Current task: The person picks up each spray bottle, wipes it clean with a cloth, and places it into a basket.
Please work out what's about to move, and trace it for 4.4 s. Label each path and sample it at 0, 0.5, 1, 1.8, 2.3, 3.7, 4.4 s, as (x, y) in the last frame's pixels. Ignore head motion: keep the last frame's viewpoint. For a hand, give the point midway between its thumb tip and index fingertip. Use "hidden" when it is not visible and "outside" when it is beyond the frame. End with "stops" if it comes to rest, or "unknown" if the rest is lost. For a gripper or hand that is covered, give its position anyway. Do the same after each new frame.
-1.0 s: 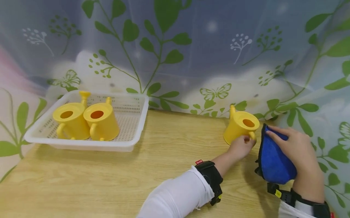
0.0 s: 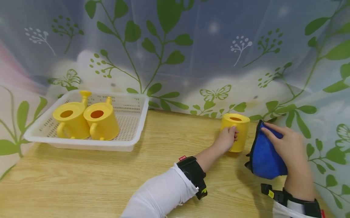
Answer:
yellow watering can: (236, 131) (222, 134) (202, 134) (198, 139) (200, 142) (200, 140) (202, 145)
blue cloth with black trim: (266, 153) (258, 151) (252, 151) (233, 154) (226, 162) (224, 164) (225, 157)
left hand: (234, 129) (215, 124) (186, 122) (185, 127) (189, 129) (186, 128) (190, 132)
right hand: (260, 125) (249, 125) (241, 127) (216, 134) (201, 145) (198, 151) (205, 142)

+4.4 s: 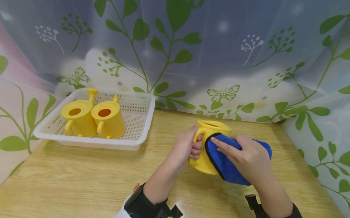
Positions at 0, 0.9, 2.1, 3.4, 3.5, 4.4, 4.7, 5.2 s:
yellow watering can: (210, 146) (203, 137) (204, 138) (201, 137) (201, 136) (211, 146) (205, 139) (204, 138)
blue cloth with black trim: (235, 159) (226, 161) (228, 159) (227, 164) (227, 165) (236, 154) (230, 160) (231, 158)
left hand: (198, 132) (186, 123) (186, 124) (182, 122) (180, 121) (191, 128) (184, 124) (183, 124)
right hand: (214, 143) (204, 155) (210, 153) (211, 155) (210, 157) (225, 136) (218, 148) (217, 148)

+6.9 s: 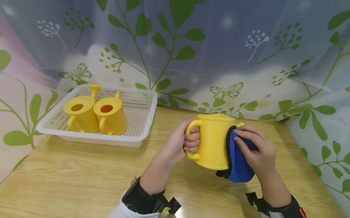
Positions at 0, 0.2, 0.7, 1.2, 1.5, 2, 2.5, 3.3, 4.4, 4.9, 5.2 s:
yellow watering can: (214, 142) (216, 144) (207, 133) (209, 134) (215, 140) (215, 141) (207, 131) (216, 140) (217, 140) (215, 137) (211, 131)
blue cloth with black trim: (240, 156) (243, 154) (238, 160) (239, 158) (244, 157) (245, 157) (240, 161) (244, 155) (244, 149) (241, 151) (238, 157)
left hand: (191, 125) (194, 126) (182, 119) (183, 120) (189, 124) (190, 124) (181, 120) (192, 125) (191, 125) (187, 123) (181, 120)
right hand: (234, 133) (237, 129) (227, 138) (227, 135) (235, 130) (236, 131) (228, 138) (235, 128) (242, 123) (237, 125) (231, 129)

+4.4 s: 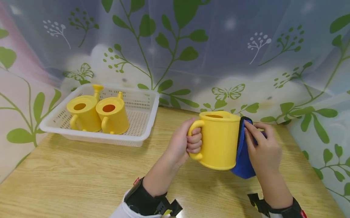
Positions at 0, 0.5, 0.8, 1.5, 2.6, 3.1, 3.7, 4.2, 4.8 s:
yellow watering can: (218, 140) (216, 137) (213, 131) (223, 138) (206, 137) (208, 139) (207, 142) (203, 143) (206, 149)
blue cloth with black trim: (246, 150) (242, 152) (239, 158) (254, 149) (255, 151) (251, 165) (253, 172) (244, 152) (243, 152)
left hand: (193, 125) (189, 123) (183, 121) (203, 134) (213, 151) (216, 158) (214, 159) (214, 159) (214, 162)
right hand: (243, 124) (239, 126) (233, 130) (255, 120) (250, 126) (225, 145) (220, 149) (205, 139) (205, 144)

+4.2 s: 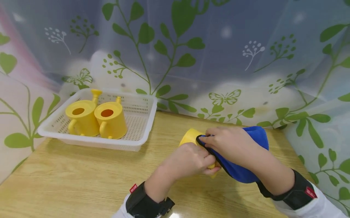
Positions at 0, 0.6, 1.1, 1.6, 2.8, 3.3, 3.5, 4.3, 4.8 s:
yellow watering can: (200, 147) (203, 153) (203, 151) (212, 164) (214, 164) (210, 159) (206, 154) (214, 162) (207, 154)
blue cloth with black trim: (240, 156) (239, 156) (258, 168) (229, 153) (237, 155) (245, 159) (259, 166) (238, 153) (257, 163)
left hand: (210, 163) (211, 166) (211, 164) (215, 171) (216, 174) (212, 167) (210, 165) (216, 174) (211, 165)
right hand: (202, 143) (202, 148) (218, 159) (193, 143) (200, 142) (208, 145) (219, 148) (203, 136) (218, 143)

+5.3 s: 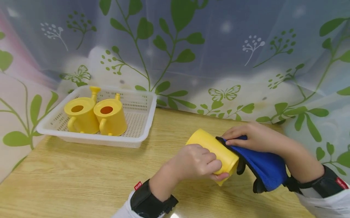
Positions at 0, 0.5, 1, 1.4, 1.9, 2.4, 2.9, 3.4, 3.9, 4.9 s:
yellow watering can: (212, 154) (213, 155) (208, 148) (211, 150) (212, 153) (204, 143) (208, 146) (213, 152) (206, 144) (212, 150)
blue cloth with black trim: (259, 161) (240, 149) (261, 159) (259, 158) (241, 149) (252, 155) (259, 162) (248, 151) (252, 155) (255, 160)
left hand: (216, 167) (216, 167) (209, 159) (212, 163) (214, 166) (203, 154) (205, 156) (212, 166) (204, 155) (208, 160)
right hand: (221, 140) (206, 130) (225, 137) (225, 136) (207, 129) (219, 130) (225, 134) (210, 127) (216, 130) (217, 133)

